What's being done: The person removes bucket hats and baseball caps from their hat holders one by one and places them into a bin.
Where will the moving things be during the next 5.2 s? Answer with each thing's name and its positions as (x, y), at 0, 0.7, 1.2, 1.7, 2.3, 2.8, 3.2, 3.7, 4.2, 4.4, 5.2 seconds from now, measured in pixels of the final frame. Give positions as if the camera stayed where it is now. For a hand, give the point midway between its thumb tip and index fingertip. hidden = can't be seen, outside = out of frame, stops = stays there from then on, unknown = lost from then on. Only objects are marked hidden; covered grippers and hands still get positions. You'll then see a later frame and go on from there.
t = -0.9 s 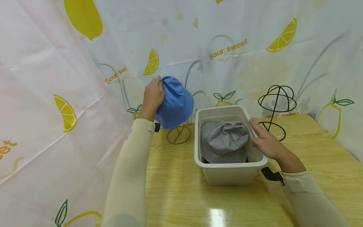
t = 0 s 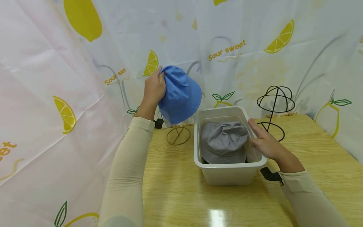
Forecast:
blue bucket hat: (180, 95) (192, 92) (202, 95) (211, 100) (217, 106) (219, 111) (221, 118) (221, 123) (222, 129) (223, 132) (225, 136)
left hand: (159, 68) (168, 64) (179, 65) (189, 70) (197, 76) (201, 80) (205, 86) (207, 92) (211, 98) (212, 100) (224, 108)

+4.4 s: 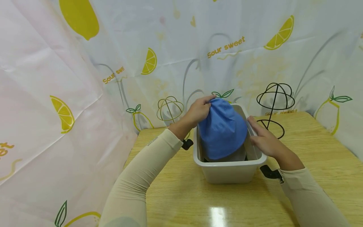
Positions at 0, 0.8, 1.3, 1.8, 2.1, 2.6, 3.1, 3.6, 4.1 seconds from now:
blue bucket hat: (222, 130) (225, 134) (225, 137) (226, 138) (226, 139) (227, 140) (228, 142) stops
left hand: (211, 98) (223, 106) (230, 115) (231, 116) (233, 120) (236, 127) (236, 130) (236, 135) (237, 135)

